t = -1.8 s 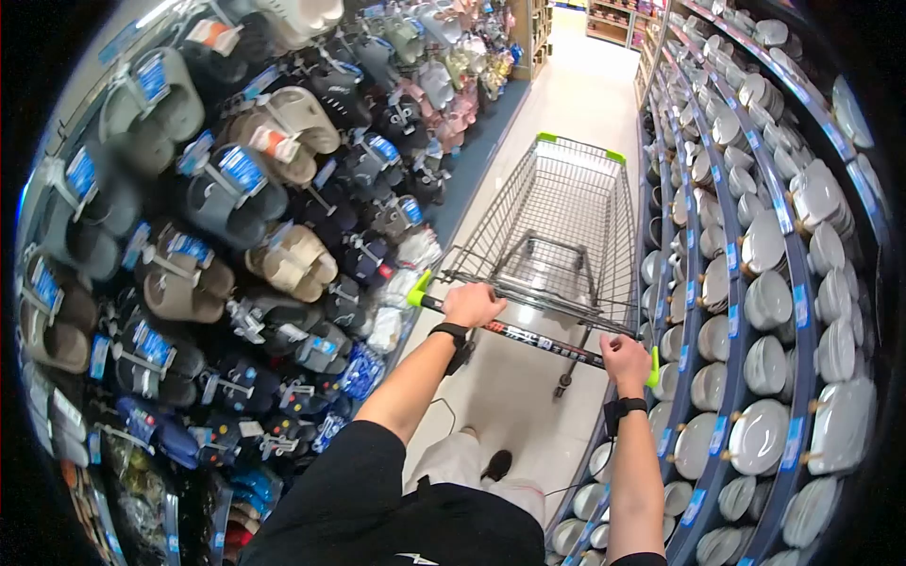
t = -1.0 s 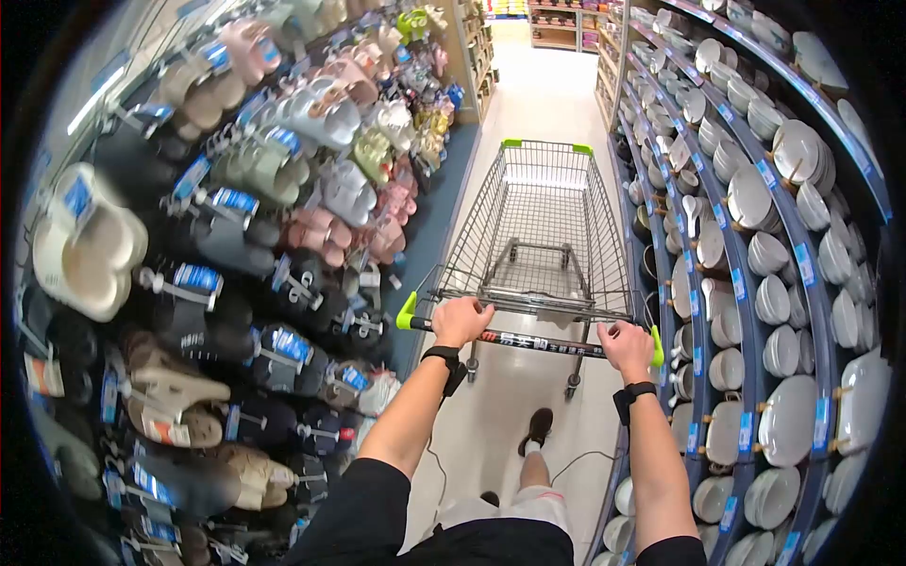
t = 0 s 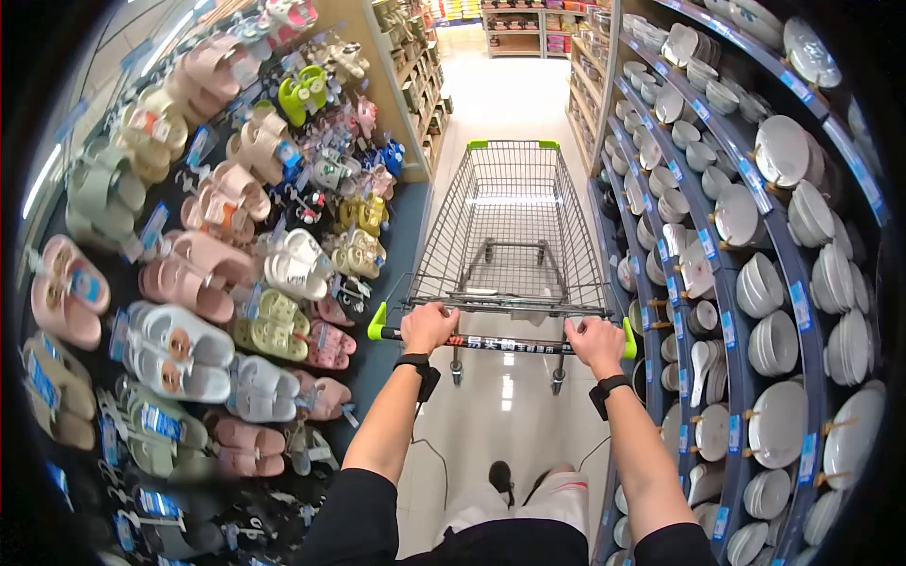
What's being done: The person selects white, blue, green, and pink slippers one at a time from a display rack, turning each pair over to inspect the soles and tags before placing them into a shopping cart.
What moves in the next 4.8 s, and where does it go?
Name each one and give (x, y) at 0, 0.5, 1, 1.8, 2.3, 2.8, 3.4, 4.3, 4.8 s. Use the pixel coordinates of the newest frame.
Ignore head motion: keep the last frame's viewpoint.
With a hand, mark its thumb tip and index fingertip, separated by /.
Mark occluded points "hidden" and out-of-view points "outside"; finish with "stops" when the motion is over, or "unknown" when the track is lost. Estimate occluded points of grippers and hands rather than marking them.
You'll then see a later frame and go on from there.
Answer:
wire shopping cart with green corners: (510, 241) (514, 133) (504, 94) (503, 73) (487, 76) (482, 92) (482, 106) stops
left hand: (458, 312)/(444, 318) (470, 188)/(460, 193) (476, 129)/(468, 136) (474, 101)/(469, 109) (449, 103)/(441, 110) (432, 105)/(420, 103) (498, 118)/(473, 119) (498, 103)/(483, 103) (543, 92)/(539, 101)
right hand: (570, 323)/(585, 335) (558, 184)/(570, 195) (548, 126)/(558, 136) (533, 99)/(543, 107) (511, 105)/(513, 103) (530, 97)/(530, 85) (538, 96)/(525, 85) (517, 85)/(512, 84) (522, 87)/(519, 93)

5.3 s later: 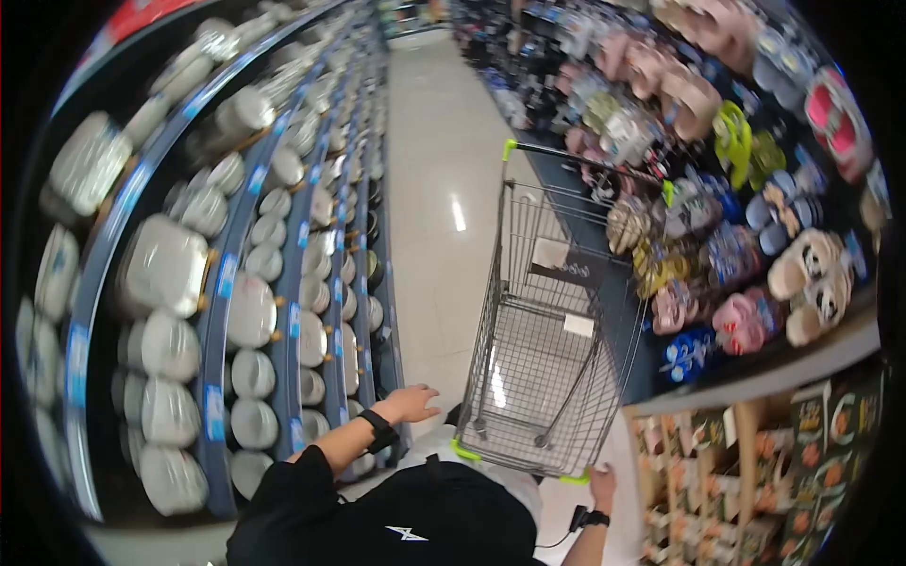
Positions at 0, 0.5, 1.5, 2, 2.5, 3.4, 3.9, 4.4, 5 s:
wire shopping cart with green corners: (552, 325) (542, 365) (564, 338) (613, 304) (587, 216) (621, 189) (630, 188) (631, 204) (750, 195)
left hand: (439, 412)/(437, 394) (456, 497)/(447, 478) (468, 468)/(443, 443) (555, 374)/(543, 355) (567, 336)/(548, 330) (576, 280)/(563, 288) (584, 307)/(567, 303) (577, 294)/(564, 297) (683, 304)/(676, 297)
right hand: (588, 468)/(607, 463) (567, 475)/(576, 472) (620, 497)/(619, 496) (633, 491)/(631, 492) (635, 430)/(631, 434) (645, 419)/(640, 423) (633, 430)/(630, 436) (636, 431)/(632, 437) (721, 391)/(716, 390)

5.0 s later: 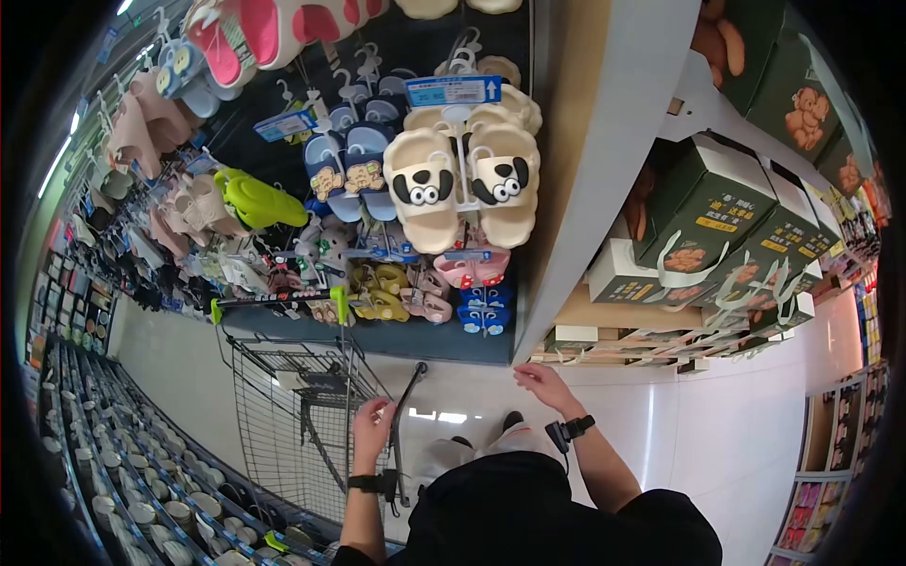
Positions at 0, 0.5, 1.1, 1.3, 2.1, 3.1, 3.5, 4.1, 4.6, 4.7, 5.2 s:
white dog-face slippers: (462, 187) (462, 187) (463, 184) (464, 178) (465, 189) (462, 183) (461, 178) (447, 224) (440, 271) (439, 274) (446, 281)
blue hinged price tag: (453, 91) (453, 91) (453, 91) (453, 91) (453, 91) (451, 79) (451, 64) (453, 91) stops
left hand: (392, 407)/(385, 401) (448, 278)/(452, 262) (414, 209)/(424, 209) (412, 203)/(422, 206) (410, 216)/(422, 214) (440, 126)/(437, 108) (454, 119)/(465, 117) (433, 164)/(448, 166) (419, 208)/(438, 210) (424, 215)/(440, 218) (412, 245)/(421, 241)
right hand: (518, 377)/(516, 372) (510, 246)/(499, 237) (511, 202)/(507, 210) (512, 192)/(511, 204) (511, 212)/(502, 220) (462, 98)/(454, 87) (456, 103)/(439, 61) (467, 169)/(455, 126) (466, 290)/(520, 233) (463, 289)/(516, 233) (504, 298)/(519, 257)

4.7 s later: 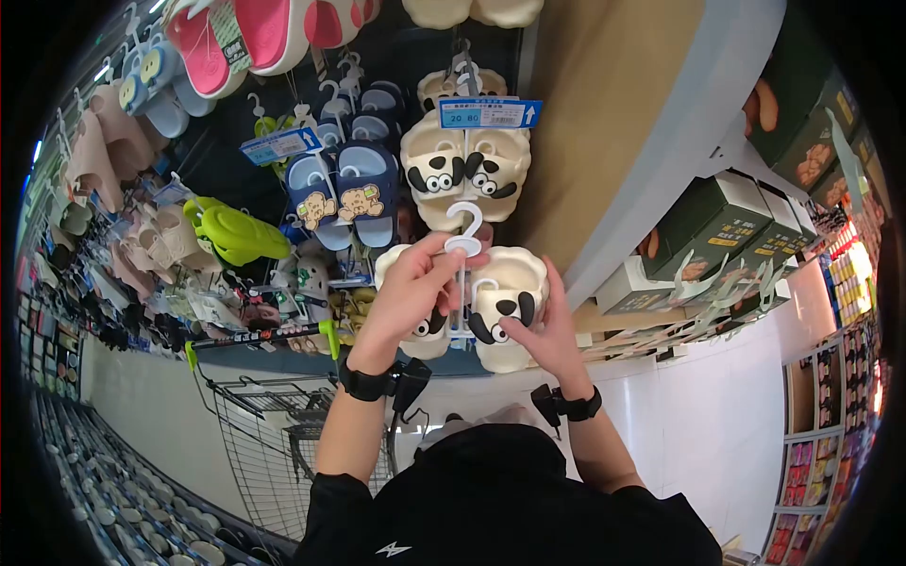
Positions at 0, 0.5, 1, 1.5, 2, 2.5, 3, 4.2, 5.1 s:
white dog-face slippers: (462, 306) (466, 311) (410, 381) (459, 357) (466, 359) (400, 404) (375, 423) (482, 424) (440, 394)
left hand: (463, 251)/(476, 252) (450, 283)/(455, 277) (349, 270)/(367, 257) (377, 289)/(413, 268) (366, 380)/(414, 346) (308, 409)/(356, 379) (280, 411)/(342, 389) (459, 470)/(415, 419) (399, 421)/(385, 397)
right hand: (502, 323)/(540, 259) (533, 325)/(539, 281) (492, 341)/(454, 337) (535, 350)/(518, 316) (524, 356)/(519, 317) (447, 414)/(463, 369) (444, 439)/(464, 374) (524, 407)/(498, 374) (504, 416)/(506, 364)

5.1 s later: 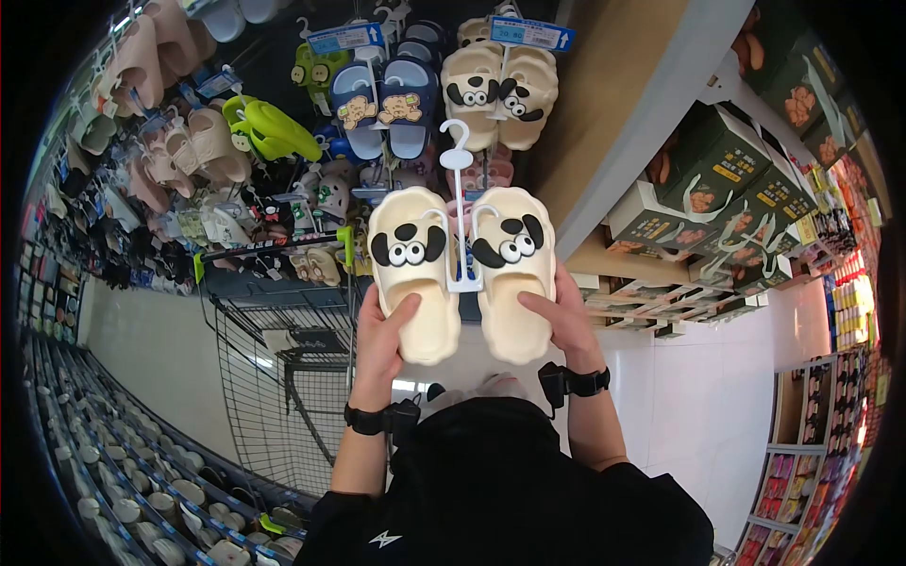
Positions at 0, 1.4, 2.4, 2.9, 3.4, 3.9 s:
white dog-face slippers: (462, 272) (331, 375) (307, 476) (330, 454) (335, 409) (334, 399)
left hand: (416, 297)/(404, 276) (313, 411)/(303, 398) (317, 502)/(322, 502) (328, 484)/(328, 485) (333, 435)/(334, 434) (337, 419)/(321, 419)
right hand: (523, 296)/(527, 252) (374, 368)/(365, 328) (300, 451)/(300, 447) (332, 422)/(331, 419) (341, 381)/(343, 375) (342, 378)/(336, 367)

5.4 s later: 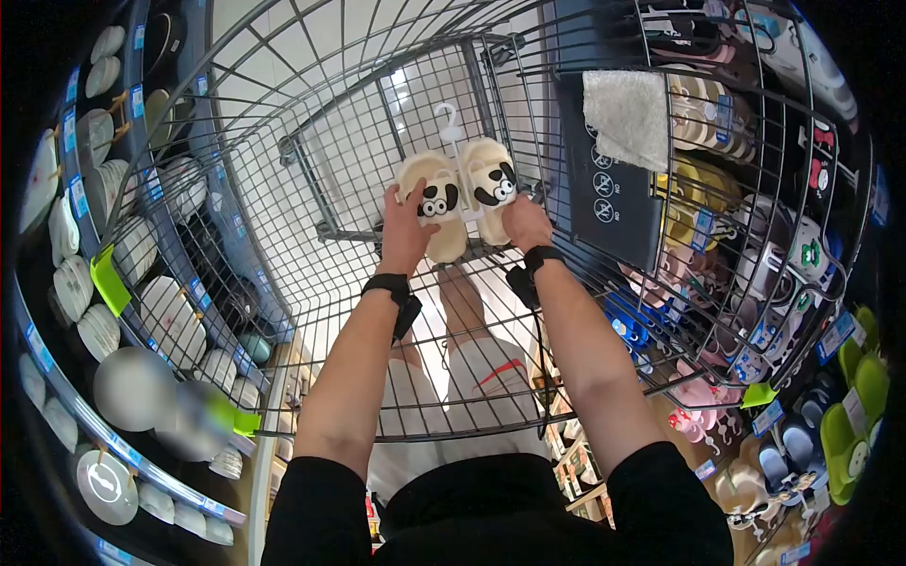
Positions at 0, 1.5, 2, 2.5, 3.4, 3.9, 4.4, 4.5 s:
white dog-face slippers: (459, 198) (480, 240) (480, 240) hidden hidden hidden hidden hidden
blue bear slippers: (787, 453) (787, 453) (787, 453) (787, 453) (782, 481) (774, 502) (750, 491) (745, 493)
left hand: (435, 231)/(422, 177) (556, 563)/(582, 534) (648, 537)/(671, 518) (751, 519)/(786, 486) (788, 523)/(805, 487) (778, 544)/(799, 508) (764, 528)/(781, 492) (761, 526)/(775, 490)
right hand: (510, 205)/(515, 209) (599, 538)/(613, 522) (656, 531)/(663, 520) (733, 508)/(740, 490) (756, 528)/(760, 507) (746, 549)/(751, 528) (724, 537)/(729, 519) (718, 543)/(727, 523)

